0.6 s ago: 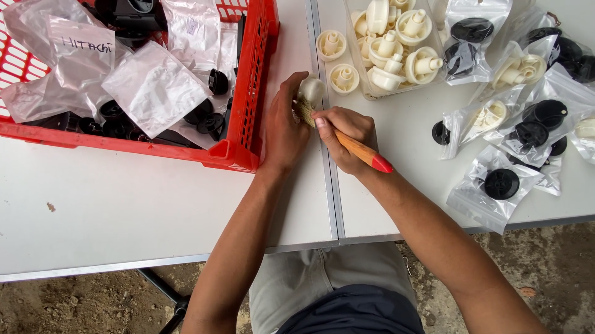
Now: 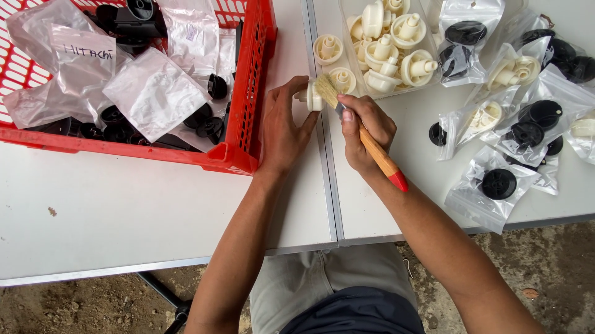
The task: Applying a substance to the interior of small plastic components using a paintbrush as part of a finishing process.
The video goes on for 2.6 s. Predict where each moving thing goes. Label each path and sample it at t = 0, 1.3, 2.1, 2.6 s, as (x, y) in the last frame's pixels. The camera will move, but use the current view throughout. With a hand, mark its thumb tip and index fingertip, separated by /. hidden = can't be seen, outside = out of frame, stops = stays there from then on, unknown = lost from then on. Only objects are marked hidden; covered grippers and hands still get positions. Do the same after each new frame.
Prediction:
paintbrush with red-tipped wooden handle: (363, 135) (358, 125) (357, 122) (361, 118)
round cream plastic component: (313, 95) (351, 24) (374, 32) (374, 32)
left hand: (314, 114)/(305, 78) (369, 42)/(342, 12) (384, 123)/(396, 125) (310, 121)/(319, 133)
right hand: (352, 109)/(338, 101) (337, 106)/(345, 127) (339, 99)/(325, 115) (343, 97)/(327, 109)

